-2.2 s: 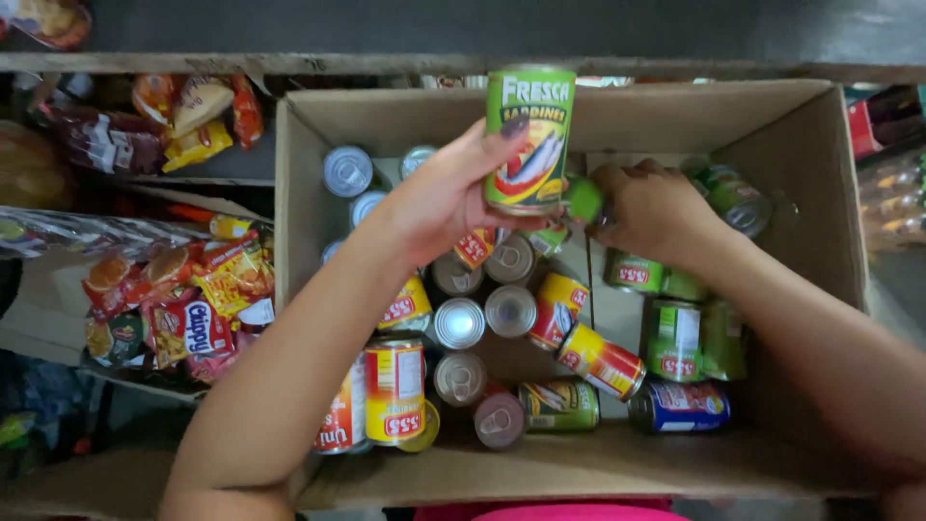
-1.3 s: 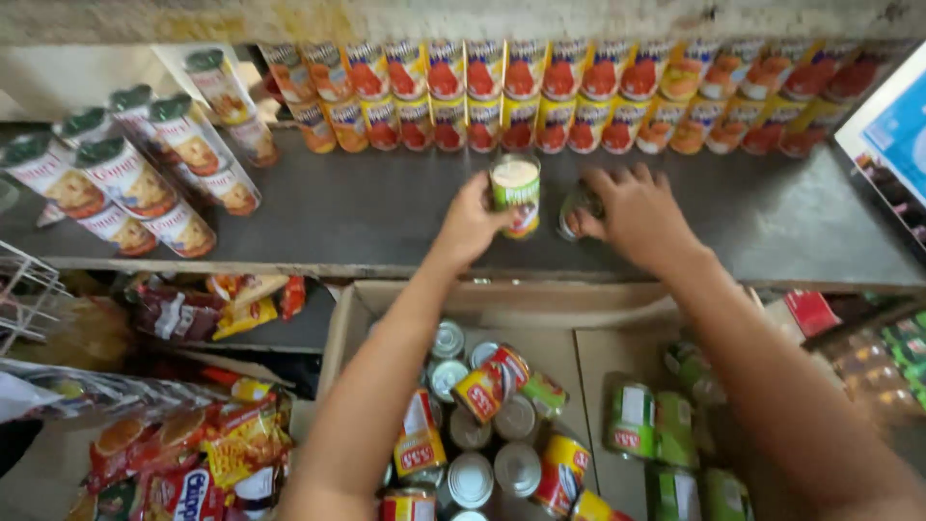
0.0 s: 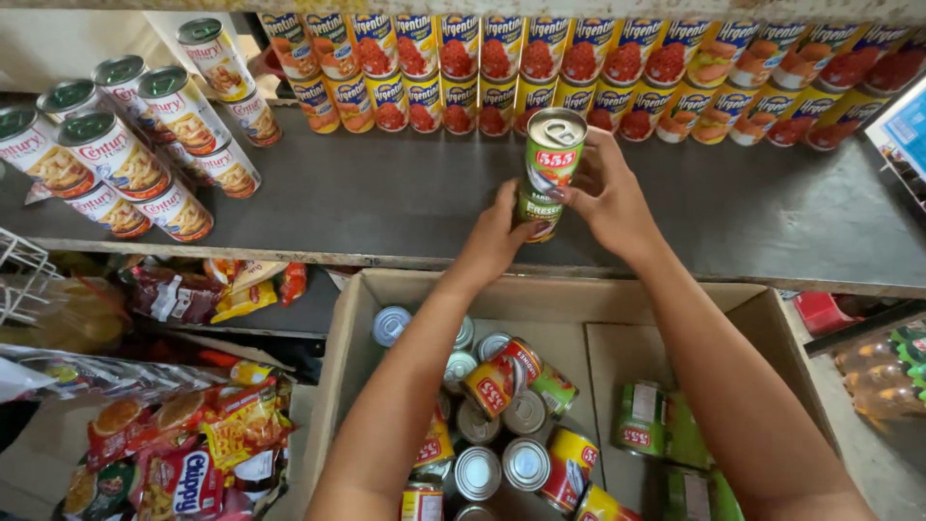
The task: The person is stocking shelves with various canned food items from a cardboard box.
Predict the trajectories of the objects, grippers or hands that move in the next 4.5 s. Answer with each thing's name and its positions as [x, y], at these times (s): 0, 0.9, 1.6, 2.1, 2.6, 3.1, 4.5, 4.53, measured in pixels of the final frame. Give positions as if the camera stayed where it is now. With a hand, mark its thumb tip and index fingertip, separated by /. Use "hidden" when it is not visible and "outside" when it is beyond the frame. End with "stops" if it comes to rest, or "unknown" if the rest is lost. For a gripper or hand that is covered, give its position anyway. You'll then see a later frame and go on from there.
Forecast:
green Fresca sardine can: [540, 211] [546, 226] [661, 220] [805, 190] [829, 162] [821, 156] hidden hidden
green 555 sardine can: [553, 152] [560, 170] [679, 163] [839, 145] [871, 111] [859, 108] hidden hidden
left hand: [540, 222]/[523, 178] [546, 221]/[523, 179] [658, 217]/[635, 174] [802, 196]/[789, 156] [825, 182]/[798, 146] [825, 176]/[798, 151] [643, 333]/[662, 283] [635, 340]/[654, 293]
right hand: [555, 193]/[569, 134] [661, 274]/[657, 253] [648, 244]/[686, 203] [798, 207]/[830, 184] [825, 178]/[856, 147] [823, 169]/[848, 145] [873, 260]/[875, 250] [848, 270]/[847, 255]

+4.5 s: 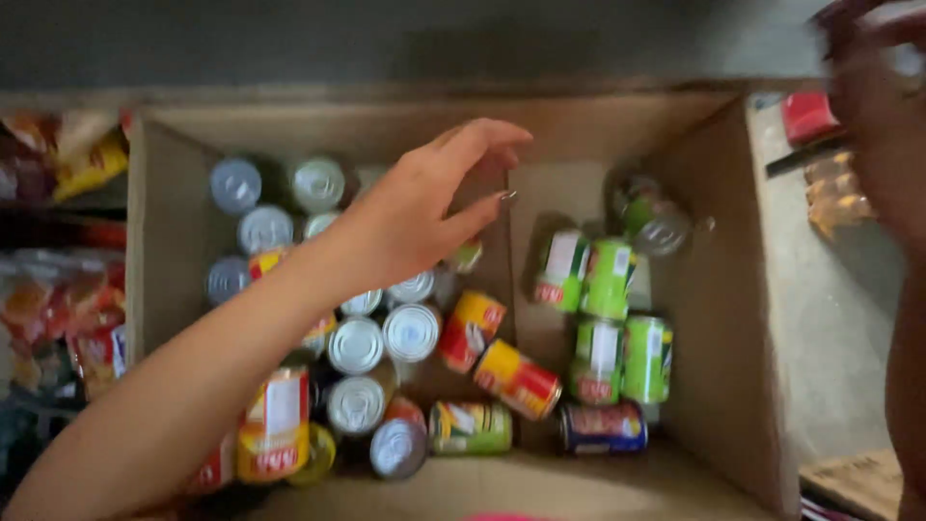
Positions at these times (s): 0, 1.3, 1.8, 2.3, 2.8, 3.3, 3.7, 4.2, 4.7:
green 555 sardine can: [561, 269] [481, 140] [461, 182] [410, 173] [463, 224] [501, 268] [517, 275] [522, 280] [583, 9]
green Fresca sardine can: [609, 278] [614, 283] [609, 286] [614, 181] [620, 182] [621, 155] [584, 176] [573, 181] outside
left hand: [502, 205]/[525, 135] [444, 218]/[388, 81] [404, 220]/[379, 85] [347, 102]/[418, 110] [414, 156]/[467, 158] [491, 228]/[524, 219] [524, 266]/[546, 211] [527, 270]/[552, 222] outside
right hand: [813, 64]/[822, 38] [618, 297]/[588, 231] [632, 272]/[581, 255] [700, 154]/[574, 146] [694, 148]/[581, 129] [684, 129]/[595, 98] [649, 182]/[589, 79] [621, 192]/[578, 104] [593, 60]/outside

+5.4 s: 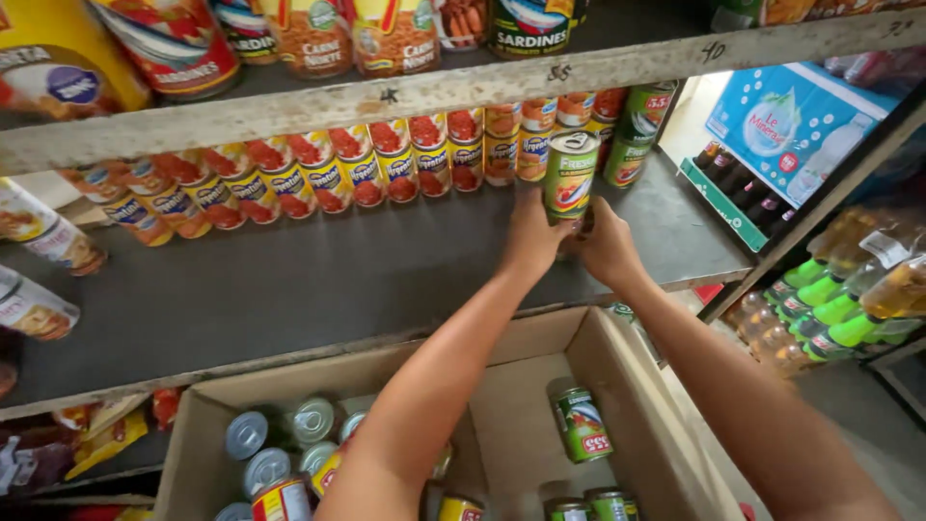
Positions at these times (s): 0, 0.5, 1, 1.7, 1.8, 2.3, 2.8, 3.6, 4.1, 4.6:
green 555 sardine can: [566, 220] [582, 193] [592, 171] stops
green Fresca sardine can: [570, 174] [589, 142] [600, 125] stops
green 555 sardine can: [582, 424] [582, 424] [582, 424] [582, 424] [582, 424] [582, 424] [588, 435] [408, 374] [377, 369] [415, 398]
green 555 sardine can: [567, 511] [567, 511] [567, 511] [567, 511] [567, 511] [567, 511] [567, 511] [567, 511] outside [512, 411]
left hand: [574, 219]/[548, 190] [586, 186]/[563, 156] [600, 172]/[572, 160] [590, 174]/[567, 148] [581, 191]/[565, 163] [441, 410]/[447, 357] [434, 436]/[444, 400] [386, 388]/[410, 352] [349, 365]/[405, 376] [411, 434]/[396, 343]
right hand: [555, 244]/[576, 210] [578, 198]/[597, 170] [595, 200]/[612, 180] [620, 206]/[647, 164] [627, 206]/[646, 163] [541, 351]/[525, 316] [603, 437]/[560, 389] [547, 496]/[545, 435] outside [537, 447]/[528, 397]

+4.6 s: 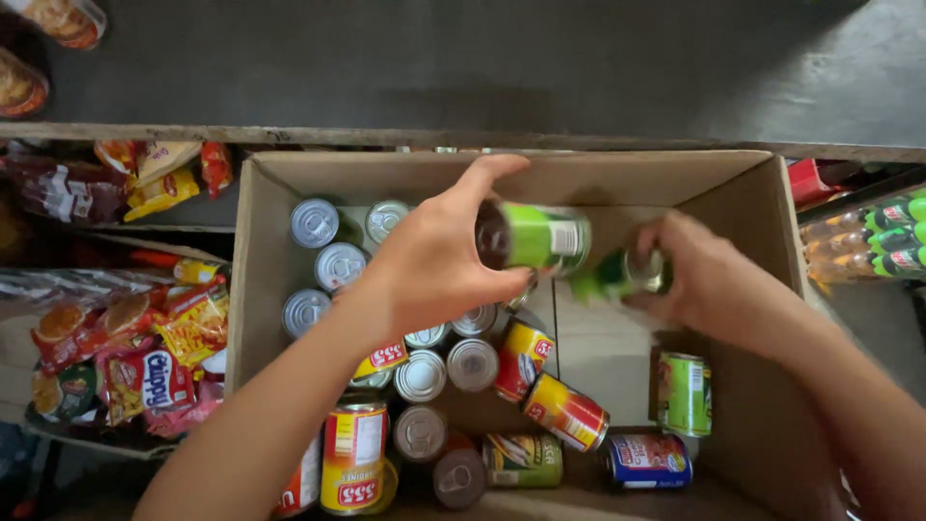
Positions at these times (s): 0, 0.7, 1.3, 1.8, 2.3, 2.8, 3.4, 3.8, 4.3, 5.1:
green 555 sardine can: [532, 239] [509, 251] [528, 252] [550, 279] [568, 307] [573, 321] [595, 302] [725, 76] [735, 58] outside
green 555 sardine can: [622, 275] [663, 209] [725, 196] [679, 214] [686, 211] [643, 242] [654, 219] outside outside outside
left hand: [527, 278]/[520, 166] [496, 204]/[513, 203] [510, 217]/[541, 211] [551, 256]/[552, 223] [586, 312]/[584, 255] [597, 325]/[597, 266] [608, 300]/[614, 235] [742, 79]/outside [741, 65]/outside outside
right hand: [628, 314]/[633, 262] [715, 192]/[654, 194] [773, 182]/[678, 186] [721, 231]/[655, 191] [717, 247]/[683, 183] [663, 277]/[651, 186] [673, 272]/[653, 180] [704, 141]/[751, 64] [722, 71]/[771, 50] outside

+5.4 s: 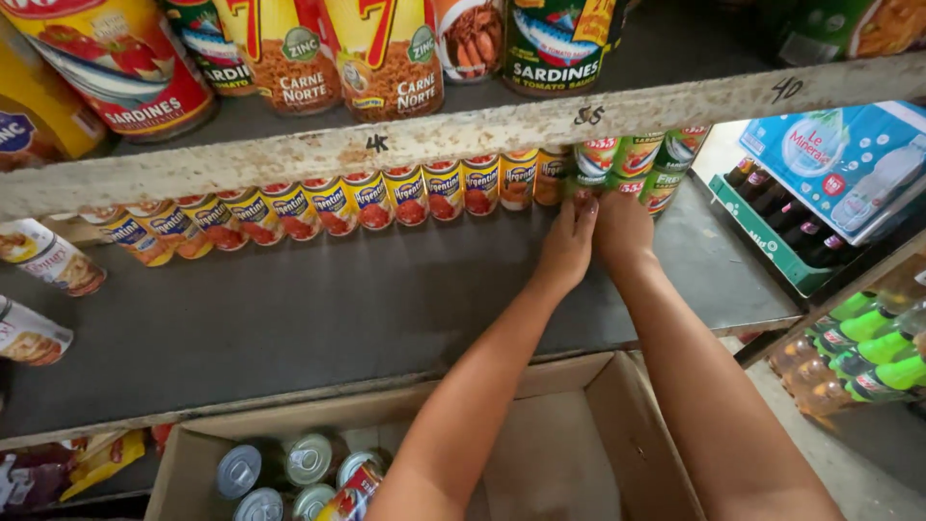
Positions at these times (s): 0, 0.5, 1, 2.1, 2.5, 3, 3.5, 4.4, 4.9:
green 555 sardine can: [584, 198] [600, 182] stops
green 555 sardine can: [595, 159] [614, 133] stops
green Fresca sardine can: outside outside outside outside outside [426, 505] [370, 445] [368, 432] [377, 473]
green Fresca sardine can: [432, 492] [432, 492] [432, 492] [432, 492] [432, 492] [438, 491] [443, 490] [521, 406] [531, 386]
left hand: [592, 205]/[583, 207] [576, 210]/[562, 185] [482, 484]/[492, 414] [415, 515]/[427, 475] outside/[470, 499] outside/[452, 464] [384, 452]/[394, 389] [389, 476]/[378, 396] [381, 447]/[407, 388]
right hand: [599, 205]/[606, 215] [595, 210]/[618, 214] [612, 472]/[621, 445] outside outside/[541, 500] [531, 487]/[520, 440] [451, 520]/[445, 478] [552, 454]/[510, 391] [562, 437]/[523, 357]

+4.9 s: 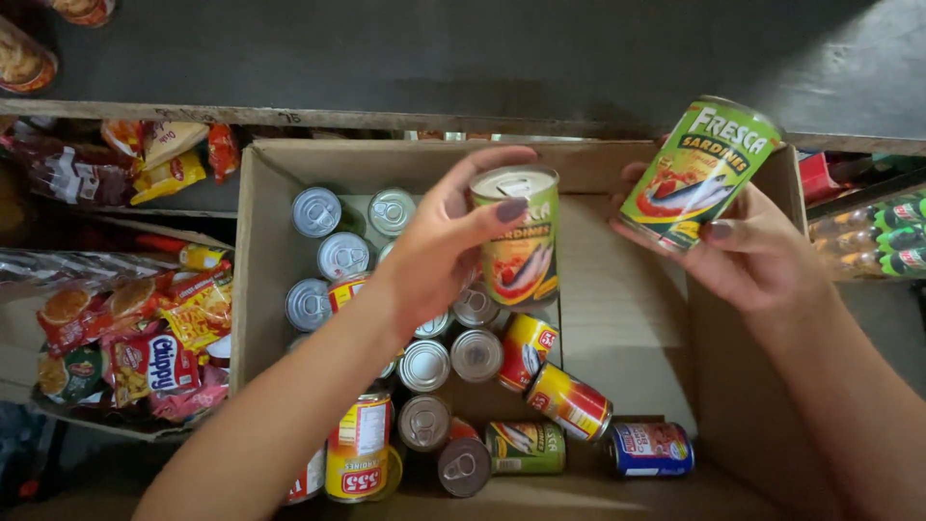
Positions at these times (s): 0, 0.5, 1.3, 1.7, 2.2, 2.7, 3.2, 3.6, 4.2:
green Fresca sardine can: [518, 234] [561, 296] [570, 307] [644, 214] outside [729, 10] outside outside outside
green Fresca sardine can: [699, 174] [672, 207] [644, 218] [795, 71] outside outside outside outside outside
left hand: [513, 212]/[527, 157] [587, 291]/[590, 242] [594, 297]/[602, 244] [662, 196]/[681, 127] outside outside outside outside outside
right hand: [713, 235]/[663, 147] [693, 247]/[642, 148] [656, 257]/[629, 147] [771, 146]/[740, 10] [688, 37]/outside [678, 57]/outside outside outside [702, 5]/outside

